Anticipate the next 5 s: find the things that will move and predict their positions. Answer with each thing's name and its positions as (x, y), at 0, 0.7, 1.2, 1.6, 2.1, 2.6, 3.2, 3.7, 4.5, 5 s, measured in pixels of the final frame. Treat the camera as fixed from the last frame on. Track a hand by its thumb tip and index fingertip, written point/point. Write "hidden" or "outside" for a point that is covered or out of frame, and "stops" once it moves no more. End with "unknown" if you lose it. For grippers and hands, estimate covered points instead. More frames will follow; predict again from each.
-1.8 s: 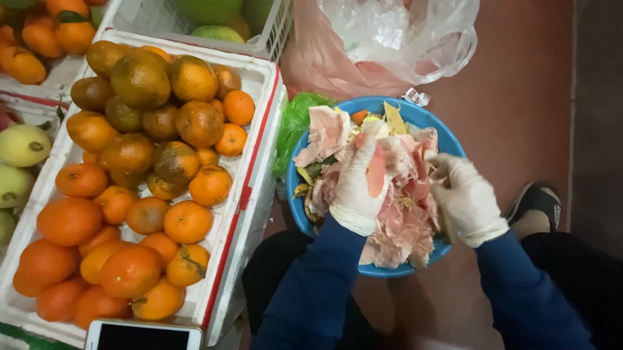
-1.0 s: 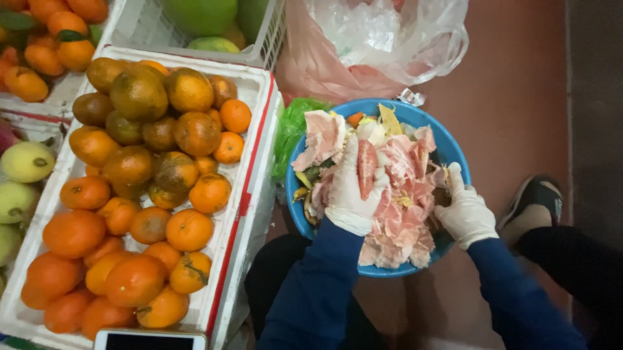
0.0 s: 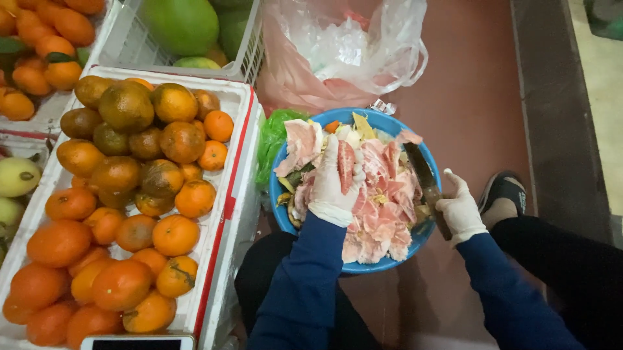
dark-bladed knife: (427, 190) (404, 190) (368, 215) (369, 210) (361, 197) (361, 191) (391, 181) (410, 162) (528, 145) (419, 178)
pink pomelo segment: (346, 166) (346, 167) (338, 167) (339, 164) (346, 165) (356, 164) (376, 181) (383, 177) (370, 183) (361, 179)
left hand: (325, 135)/(346, 146) (325, 144)/(334, 141) (318, 144)/(329, 136) (322, 145)/(333, 138) (331, 149)/(342, 142) (334, 150)/(344, 144) (369, 155)/(374, 142) (382, 153)/(386, 139) (368, 156)/(387, 148) (355, 154)/(372, 144)
right hand: (441, 206)/(449, 173) (402, 217)/(401, 179) (379, 246)/(371, 207) (381, 240)/(373, 203) (368, 227)/(368, 184) (371, 222)/(377, 171) (404, 192)/(385, 174) (426, 177)/(409, 158) (482, 145)/(475, 120) (417, 188)/(442, 157)

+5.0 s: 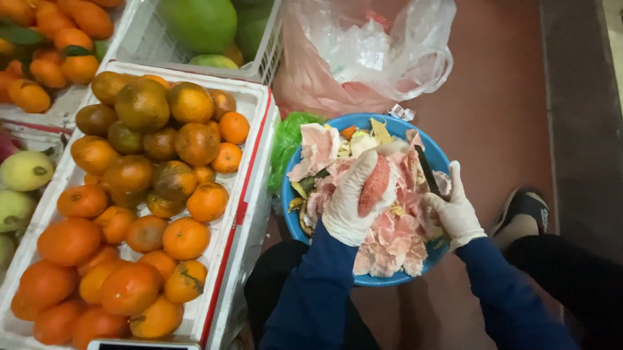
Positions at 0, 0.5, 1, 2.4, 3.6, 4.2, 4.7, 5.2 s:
dark-bladed knife: (431, 185) (429, 208) hidden hidden (420, 191) (450, 189) (453, 203) (421, 207)
pink pomelo segment: (376, 185) (371, 183) hidden outside hidden hidden hidden hidden
pink pomelo segment with membrane: hidden hidden hidden hidden hidden (359, 159) (378, 170) (363, 162)
left hand: (371, 159)/(388, 149) (360, 153)/(383, 146) (358, 194)/(356, 175) outside (371, 178)/(376, 160) (355, 169)/(352, 160) (373, 162)/(374, 157) (349, 144)/(353, 139)
right hand: (429, 195)/(456, 165) (461, 176)/(469, 153) (361, 213)/(352, 179) outside (416, 210)/(429, 174) (434, 202)/(440, 191) (450, 205)/(437, 172) (428, 220)/(417, 176)

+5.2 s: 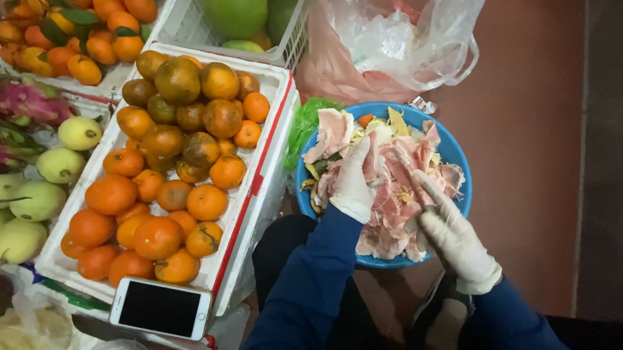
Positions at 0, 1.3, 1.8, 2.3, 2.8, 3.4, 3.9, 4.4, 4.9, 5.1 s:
dark-bladed knife: (421, 202) (366, 184) (367, 177) (400, 180) (374, 189) (390, 198) (386, 143) (446, 165) (422, 196) (422, 196)
pink pomelo segment with membrane: (375, 158) (376, 158) (381, 161) (381, 175) (389, 162) (385, 181) (396, 186) (380, 168) (388, 169) (392, 169)
left hand: (362, 141)/(368, 136) (362, 151)/(370, 144) (383, 159)/(378, 167) (372, 156)/(380, 151) (371, 159)/(375, 156) (381, 166)/(389, 163) (396, 169)/(407, 160) (378, 149)/(380, 147) (383, 150)/(386, 149) (388, 154)/(391, 149)
right hand: (429, 216)/(424, 175) (385, 211)/(393, 159) (389, 200)/(388, 168) (427, 203)/(425, 164) (395, 220)/(407, 162) (410, 185)/(402, 158) (444, 145)/(421, 123) (451, 168)/(468, 155) (425, 170)/(428, 167) (397, 167)/(399, 154)

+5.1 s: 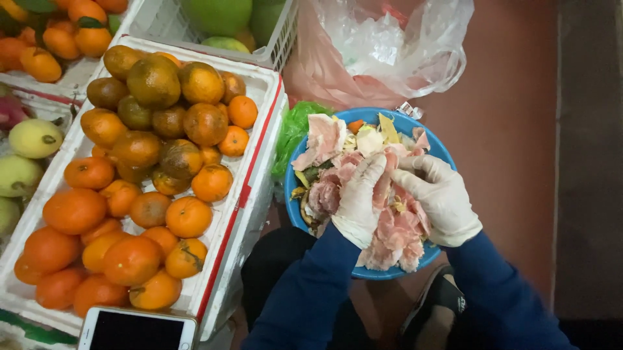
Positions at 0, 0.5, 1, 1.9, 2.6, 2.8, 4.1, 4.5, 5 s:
pink pomelo segment with membrane: (386, 177) (391, 174) (391, 177) (399, 169) (401, 172) (404, 174) (366, 176) (370, 168) (371, 175)
left hand: (381, 161)/(384, 156) (383, 162)/(384, 156) (385, 162)/(389, 160) (413, 173)/(409, 155) (416, 176)/(413, 158) (404, 165)/(408, 157) (350, 150)/(357, 149) (365, 148)/(361, 133) (364, 143)/(356, 139)
right hand: (393, 176)/(394, 161) (397, 174)/(396, 167) (406, 175)/(403, 173) (413, 169)/(415, 172) (412, 173)/(413, 175) (413, 171)/(415, 171) (379, 198)/(380, 200) (376, 197)/(379, 196) (378, 205)/(380, 203)

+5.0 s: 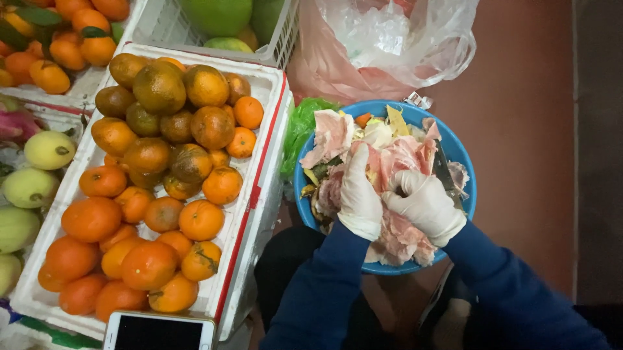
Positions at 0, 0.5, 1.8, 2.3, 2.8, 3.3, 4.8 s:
pink pomelo segment with membrane: (377, 169) (380, 163) (381, 169) (380, 169) (389, 178) (381, 177) (400, 158)
left hand: (367, 137)/(359, 133) (378, 142)/(379, 127) (366, 140)/(369, 137) (385, 139)/(367, 140) (395, 154)/(403, 148) (378, 153)/(392, 140) (386, 149)/(389, 141)
right hand: (386, 199)/(387, 197) (385, 193)/(387, 192) (402, 188)/(401, 180) (398, 190)/(399, 190) (446, 146)/(444, 144) (449, 186)/(456, 172) (419, 154)/(417, 138)

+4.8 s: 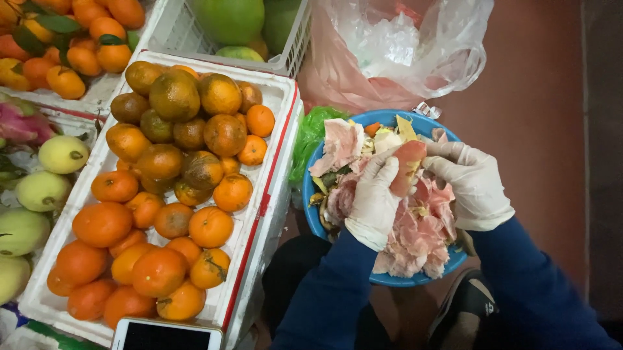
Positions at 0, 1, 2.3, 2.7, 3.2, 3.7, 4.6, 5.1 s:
pink pomelo segment with membrane: (408, 166) (410, 170) (438, 176) (462, 195) (447, 226) (427, 226) (394, 247) (340, 212)
left hand: (393, 157)/(397, 149) (396, 166)/(401, 153) (452, 195)/(428, 163) (459, 204)/(454, 178) (468, 204)/(442, 180) (483, 208)/(408, 179) (402, 221)/(382, 208) (309, 190)/(318, 194)
right hand: (427, 163)/(425, 147) (438, 164)/(434, 156) (449, 192)/(452, 182) (461, 208)/(465, 211) (470, 213)/(470, 210) (416, 232)/(418, 226) (417, 227)/(411, 210) (424, 206)/(426, 208)

